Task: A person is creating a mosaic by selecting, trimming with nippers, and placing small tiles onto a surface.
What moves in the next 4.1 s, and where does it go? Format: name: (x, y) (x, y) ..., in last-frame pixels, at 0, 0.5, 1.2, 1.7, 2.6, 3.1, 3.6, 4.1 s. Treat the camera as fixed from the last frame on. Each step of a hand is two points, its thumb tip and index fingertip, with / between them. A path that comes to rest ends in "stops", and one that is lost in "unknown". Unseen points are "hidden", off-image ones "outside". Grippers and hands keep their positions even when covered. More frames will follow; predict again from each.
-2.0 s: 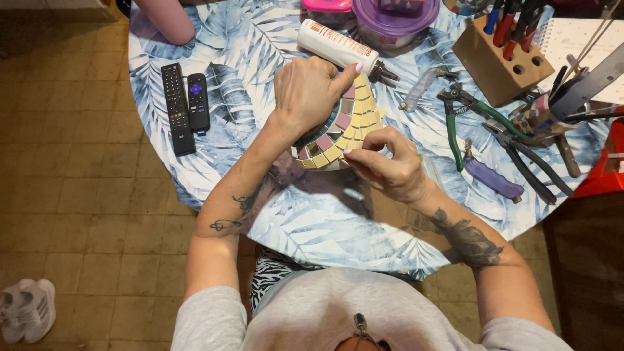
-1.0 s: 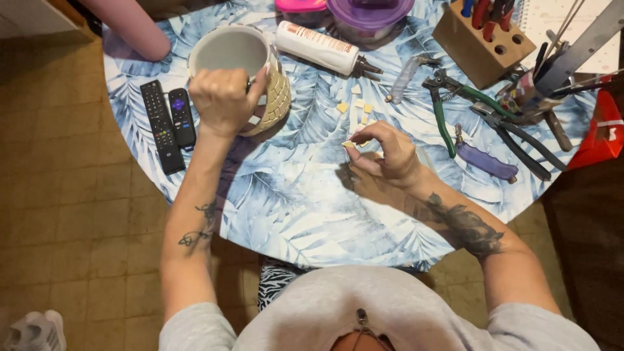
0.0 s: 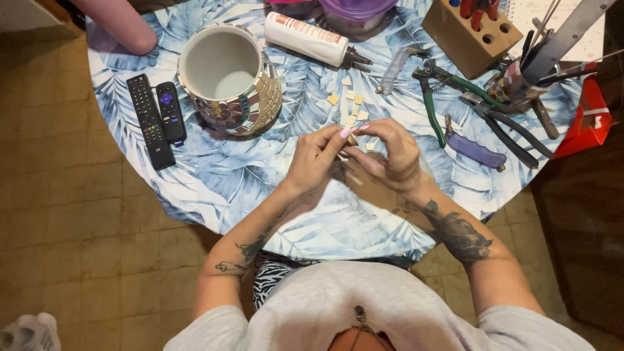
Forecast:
small yellow tile piece: (351, 136) hidden hidden hidden (331, 121) stops
green-handled tile nippers: (446, 92) (445, 85) (457, 85) (426, 75) (365, 130) stops
left hand: (346, 132)/(354, 147) (338, 122)/(339, 138) (333, 110)/(330, 128) (332, 110)/(330, 126) (327, 113)/(327, 125) (327, 113)/(330, 124) (328, 114)/(329, 126) (327, 116)/(329, 129)
right hand: (348, 142)/(362, 128) (424, 102)/(440, 100) (452, 92)/(463, 100) (430, 92)/(424, 85) (380, 144)/(370, 122) stops

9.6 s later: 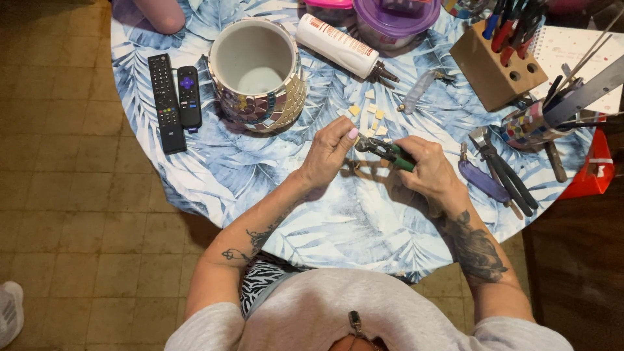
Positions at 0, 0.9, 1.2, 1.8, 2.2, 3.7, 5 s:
small yellow tile piece: (357, 138) (358, 138) (358, 138) (357, 137) hidden hidden (362, 150)
green-handled tile nippers: (387, 152) (386, 152) (386, 152) (386, 151) (464, 107) (465, 118) (465, 118)
clear-handled glass cutter: hidden hidden hidden hidden (430, 197) (430, 197) (414, 167)
bunch of loose yellow tiles: (372, 116) (372, 116) (372, 116) (372, 116) (372, 116) (371, 125) (361, 90)
left hand: (353, 128)/(350, 145) (353, 128)/(349, 145) (354, 129)/(351, 145) (353, 128)/(351, 144) (350, 125)/(343, 141) (329, 113)/(330, 129) (354, 151)/(352, 161)
right hand: (397, 166)/(392, 147) (397, 167)/(389, 143) (398, 166)/(389, 145) (398, 166)/(392, 146) (451, 122)/(487, 100) (387, 166)/(381, 142) (412, 179)/(409, 152)

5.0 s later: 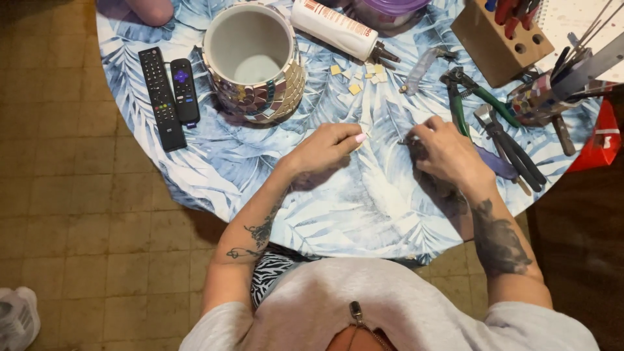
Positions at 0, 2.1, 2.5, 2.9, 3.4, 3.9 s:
white square board: hidden outside hidden hidden hidden (344, 163)
clear-handled glass cutter: (421, 149) (447, 125) stops
left hand: (359, 137)/(356, 147) outside unknown
right hand: (418, 162)/(414, 134) (367, 138)/(363, 133) (369, 137)/(364, 132) (371, 135)/(367, 132) (402, 128)/(397, 122) (463, 131)/(464, 129)

